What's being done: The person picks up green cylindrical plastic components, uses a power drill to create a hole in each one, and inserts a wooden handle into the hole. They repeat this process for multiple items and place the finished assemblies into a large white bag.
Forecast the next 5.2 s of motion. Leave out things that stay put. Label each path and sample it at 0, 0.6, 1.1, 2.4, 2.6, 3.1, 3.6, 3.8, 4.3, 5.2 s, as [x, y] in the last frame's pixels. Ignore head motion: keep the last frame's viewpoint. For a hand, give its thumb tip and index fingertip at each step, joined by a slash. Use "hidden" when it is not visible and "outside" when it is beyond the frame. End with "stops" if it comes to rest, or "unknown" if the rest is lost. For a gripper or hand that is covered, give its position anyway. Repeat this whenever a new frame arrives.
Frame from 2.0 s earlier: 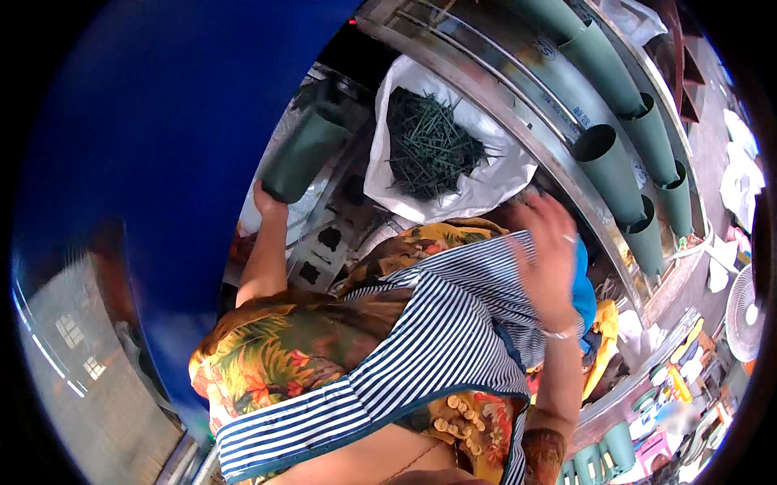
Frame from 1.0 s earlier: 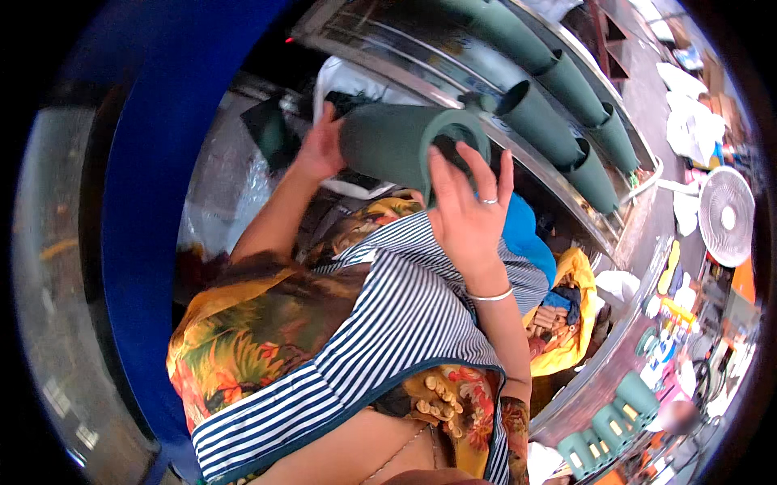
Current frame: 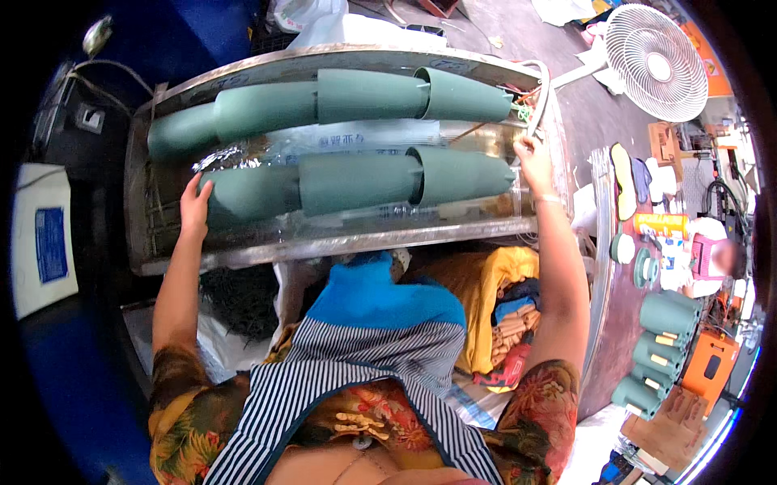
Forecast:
green plastic jug body: [251, 196] [242, 200] [253, 235] stops
green plastic jug body: [465, 97] [536, 114] [567, 258] [523, 304] [511, 330] [518, 338] [529, 324] [488, 344] [466, 350] [387, 316]
blue and dark cloth pad: [517, 301] [517, 301] [517, 301] [541, 309] [553, 286] [489, 338] [529, 321] [471, 386] [457, 363] [526, 309]
left hand: [209, 183]/[201, 174] [204, 189]/[195, 179] [372, 186]/[379, 150] [501, 345]/[506, 328] [490, 374]/[505, 370] [477, 347]/[478, 319] [445, 316]/[459, 316] [412, 308]/[425, 312] [411, 446]/[419, 435] [342, 317]/[354, 322]
right hand: [513, 145]/[521, 139] [576, 100]/[580, 104] [555, 245]/[557, 238] [499, 328]/[528, 305] [530, 298]/[534, 274] [507, 371]/[528, 361] [549, 316]/[569, 280] [513, 383]/[532, 343] [510, 332]/[517, 310] [496, 382]/[490, 372]

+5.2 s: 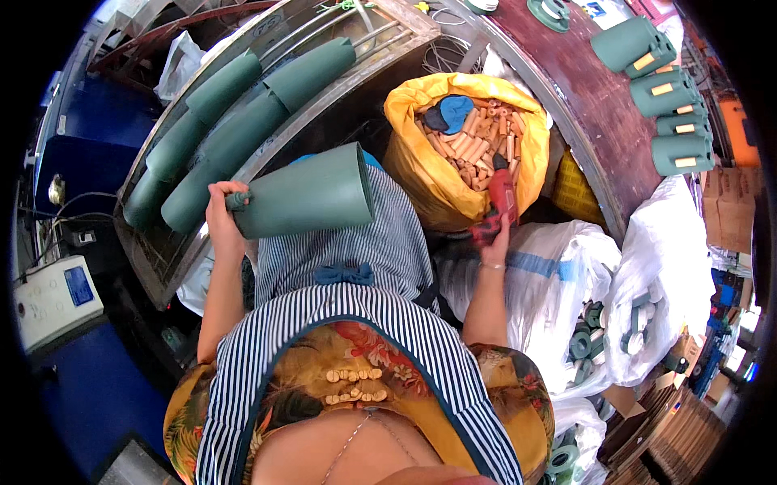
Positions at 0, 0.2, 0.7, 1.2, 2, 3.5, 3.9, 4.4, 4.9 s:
green plastic jug body: [303, 194] [301, 202] [308, 213] [297, 216] [300, 213] [312, 208] [314, 207] [322, 209] [314, 207]
red power drill: [499, 200] [488, 223] [419, 191] [373, 223] [377, 221] [388, 230] [443, 234] [510, 186] [508, 181]
left hand: [215, 186]/[239, 193] [219, 190]/[240, 200] [229, 201]/[248, 210] [227, 212]/[248, 218] [232, 221]/[252, 225] [243, 212]/[264, 218] [234, 212]/[256, 214] [269, 213]/[250, 213] [256, 207]/[254, 212]
right hand: [504, 217]/[494, 212] [500, 241]/[485, 229] [483, 201]/[442, 208] [436, 222]/[409, 234] [439, 213]/[411, 235] [446, 239]/[417, 248] [505, 255]/[467, 252] [519, 194]/[503, 187] [470, 145]/[481, 137]

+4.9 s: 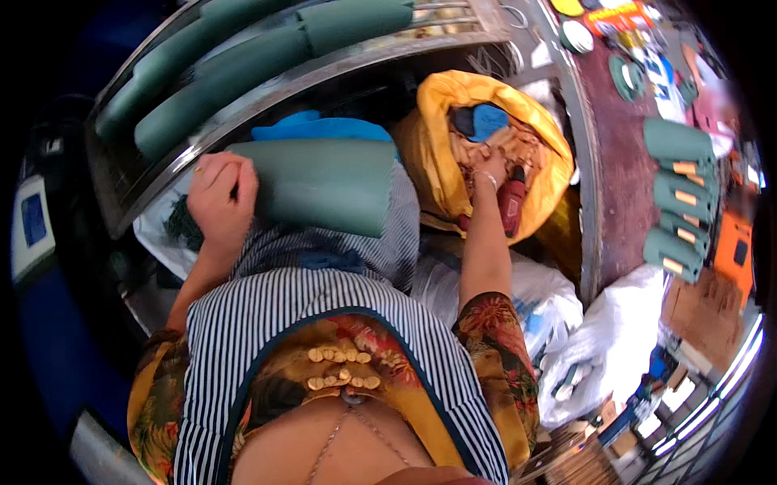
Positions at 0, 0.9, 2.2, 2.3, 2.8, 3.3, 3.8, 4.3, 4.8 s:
green plastic jug body: [318, 184] [294, 193] [311, 43] [329, 58] [313, 99] [317, 99] [312, 72] [347, 146] [322, 150]
wooden handle: hidden [275, 201] [253, 95] [273, 110] [275, 161] [275, 161] [260, 147] [268, 76] [265, 113]
green and white screw lid: [575, 36] [575, 36] [539, 91] [459, 130] [392, 142] [397, 156] [404, 129] hidden hidden
left hand: [252, 164]/[248, 169] [229, 165]/[262, 139] [268, 107]/[288, 100] [291, 114]/[319, 112] [301, 157]/[337, 156] [303, 159]/[339, 157] [291, 141]/[319, 135] [257, 97]/[261, 71] [238, 128]/[247, 107]
right hand: [483, 155]/[496, 151] [276, 218]/[268, 193] [539, 90]/[557, 67] [467, 138]/[498, 90] [382, 194]/[397, 138] [390, 203]/[402, 126] [359, 184]/[455, 129] [538, 351]/[547, 347] [479, 432]/[482, 429]

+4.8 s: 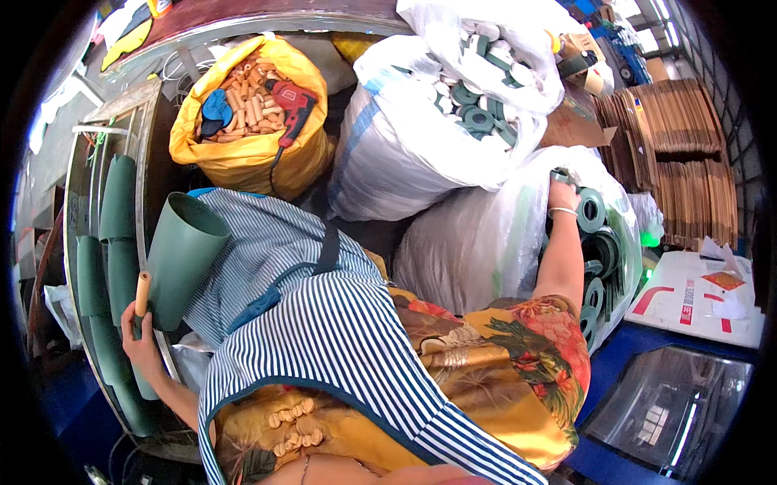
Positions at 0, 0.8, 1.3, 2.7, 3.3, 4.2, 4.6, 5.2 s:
green plastic jug body: [182, 258] [155, 287] [195, 288] [144, 285] [185, 271] outside outside outside
wooden handle: [142, 293] [114, 348] [114, 267] [88, 318] [186, 295] outside outside outside
green plastic base ring: [562, 182] [137, 207] [184, 228] [166, 189] [206, 220] hidden hidden hidden
left hand: [145, 317]/[135, 305] [132, 371]/[127, 360] [110, 290]/[125, 289] [102, 343]/[102, 329] [176, 322]/[152, 310] [184, 284]/[170, 272] [181, 287]/[166, 277] [153, 240]/[151, 240]
right hand: [552, 187]/[552, 183] [160, 213]/[133, 188] [251, 295]/[183, 250] [171, 134]/[159, 130] [199, 187]/[206, 218] outside outside outside

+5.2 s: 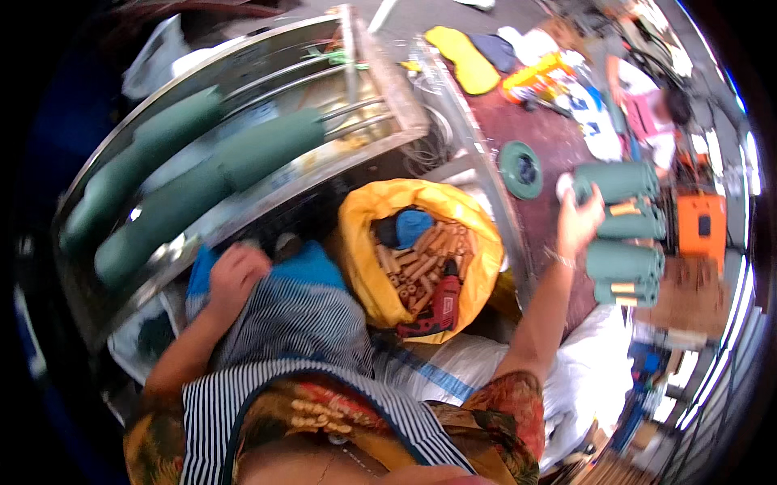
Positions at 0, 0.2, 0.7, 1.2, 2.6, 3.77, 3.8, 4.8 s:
green plastic jug body: hidden hidden [139, 412] [164, 367] [158, 359] [273, 78] [273, 78] [276, 98]
green plastic jug body: [180, 121] [180, 121] [180, 121] [180, 121] [180, 121] [180, 121] [180, 121] [161, 137]
green and white screw lid: [571, 189] [550, 306] hidden hidden [564, 328] stops
left hand: [266, 272]/[264, 267] [284, 223]/[292, 210] [154, 354]/[148, 346] [143, 382]/[135, 380] [143, 350]/[143, 335] [253, 77]/[245, 85] [256, 76]/[248, 84] [181, 83]/[181, 73]
right hand: [566, 193]/[591, 190] [558, 284]/[573, 279] [572, 295]/[590, 298] [435, 301]/[429, 278] [180, 396]/[157, 375] [297, 353]/[294, 335] [298, 352]/[294, 335] [330, 261]/[336, 240]

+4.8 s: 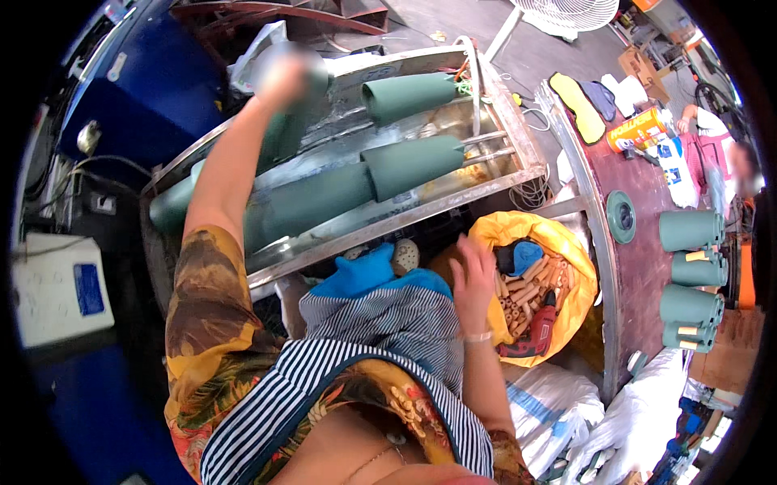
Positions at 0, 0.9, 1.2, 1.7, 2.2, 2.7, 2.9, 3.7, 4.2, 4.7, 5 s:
green plastic jug body: [289, 121] [249, 299] [244, 278] [252, 270] [422, 409] [466, 361] [468, 374] [262, 288] [383, 357] [376, 375] [369, 374]
red power drill: [539, 330] [539, 330] [539, 330] [539, 330] [539, 330] [539, 330] [539, 330] [533, 328] [534, 330] [566, 373] [489, 355]
blue and dark cloth pad: [518, 257] [518, 257] [518, 257] [520, 260] [458, 317] [422, 361] [438, 333] [506, 295] [506, 295] [506, 295] hidden
left hand: [308, 76]/[307, 67] [229, 252]/[211, 242] [239, 215]/[217, 199] [224, 224]/[210, 207] [405, 396]/[388, 382] [355, 273]/[383, 270] [403, 363]/[402, 354] [243, 256]/[232, 246] [325, 304]/[331, 283] [308, 306]/[320, 314] [290, 304]/[309, 318]
right hand: [455, 265]/[465, 245] [470, 349]/[481, 338] [504, 311]/[518, 300] [558, 259]/[553, 260] [396, 367]/[409, 318] [490, 313]/[467, 274] [522, 320]/[501, 278] [545, 323]/[552, 327] [536, 348]/[527, 343] [550, 410]/[537, 383] [519, 405]/[477, 382]

